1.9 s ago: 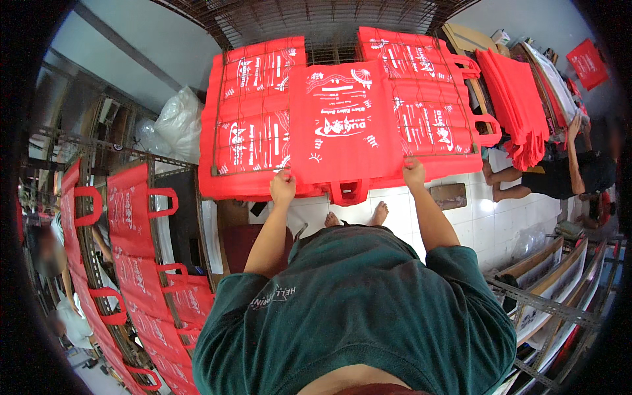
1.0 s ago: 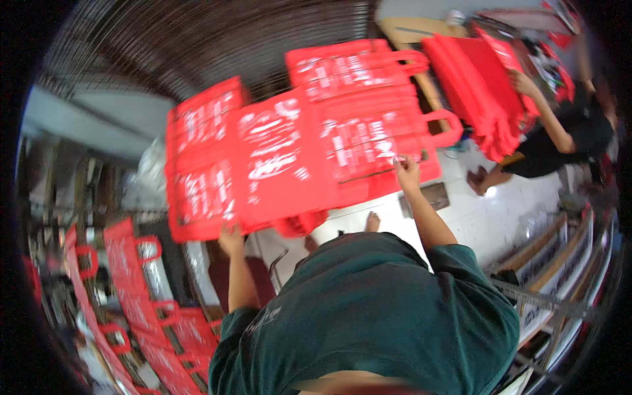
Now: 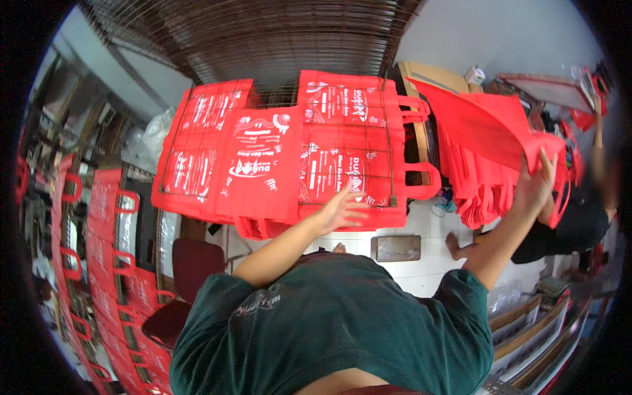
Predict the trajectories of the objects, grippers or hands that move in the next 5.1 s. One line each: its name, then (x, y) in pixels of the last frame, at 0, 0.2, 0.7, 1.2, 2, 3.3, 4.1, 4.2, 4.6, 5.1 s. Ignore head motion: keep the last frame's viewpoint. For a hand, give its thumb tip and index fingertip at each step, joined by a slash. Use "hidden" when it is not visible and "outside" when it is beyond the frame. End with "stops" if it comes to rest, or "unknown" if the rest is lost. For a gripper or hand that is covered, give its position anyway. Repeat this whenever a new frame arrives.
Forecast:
red tote bag with white print: (489, 128) (485, 164) (382, 179) (353, 87) (345, 106) stops
left hand: (347, 183)/(362, 194) (325, 152)/(370, 173) (278, 152)/(287, 145) (266, 89)/(265, 73) (292, 130)/(291, 124) (297, 136)/(296, 135) (295, 136)/(292, 133) (296, 136)/(292, 133) (299, 145)/(292, 139) (272, 228)/(266, 221)
right hand: (542, 158)/(547, 147) (557, 192)/(558, 164) (509, 186)/(507, 151) (441, 102)/(436, 82) (403, 135)/(408, 122) (406, 135)/(409, 125) (405, 137)/(408, 125) (404, 137)/(408, 125) (399, 130)/(407, 121) (390, 121)/(400, 115)

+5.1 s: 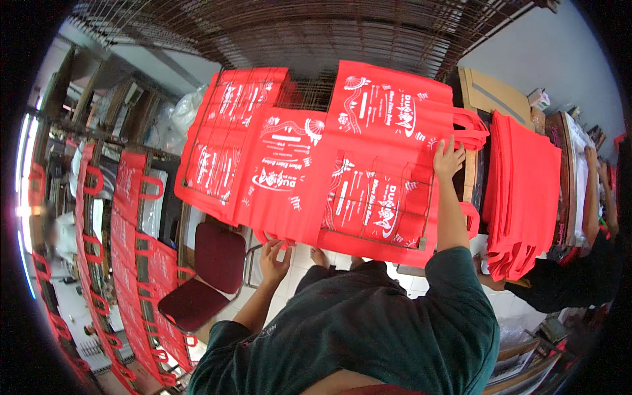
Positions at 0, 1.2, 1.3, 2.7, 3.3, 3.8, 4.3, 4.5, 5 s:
red tote bag with white print: hidden hidden hidden (537, 188) (582, 247) (535, 247) (308, 154) (243, 166) (153, 193)
left hand: (289, 250)/(284, 242) (270, 260)/(265, 254) (271, 260)/(267, 253) (263, 285)/(256, 277) (442, 232)/(445, 172) (520, 171)/(522, 139) (114, 61)/(131, 42) (81, 120)/(90, 108) (94, 172)/(98, 169)
right hand: (440, 143)/(452, 137) (464, 283)/(464, 281) (466, 282)/(467, 280) (542, 234)/(534, 231) (612, 251)/(617, 221) unknown

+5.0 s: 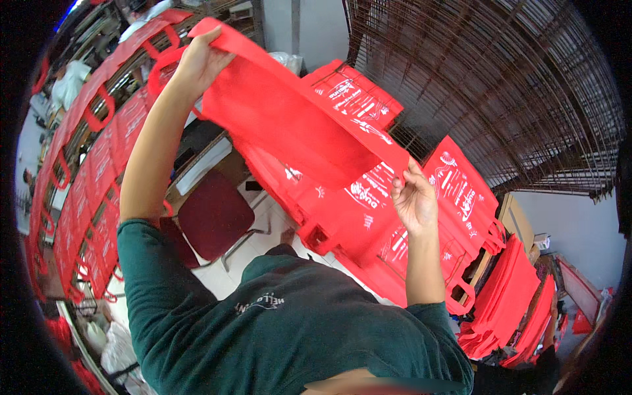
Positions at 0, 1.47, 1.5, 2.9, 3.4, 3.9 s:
red tote bag with white print: (296, 118) (347, 98) (347, 99) (348, 101) stops
left hand: (221, 28)/(229, 31) (295, 94)/(292, 89) stops
right hand: (409, 171)/(406, 155) (365, 149)/(371, 149) (363, 150)/(369, 150) (360, 157)/(362, 159) (361, 156)/(365, 158) (393, 220)/(395, 222)

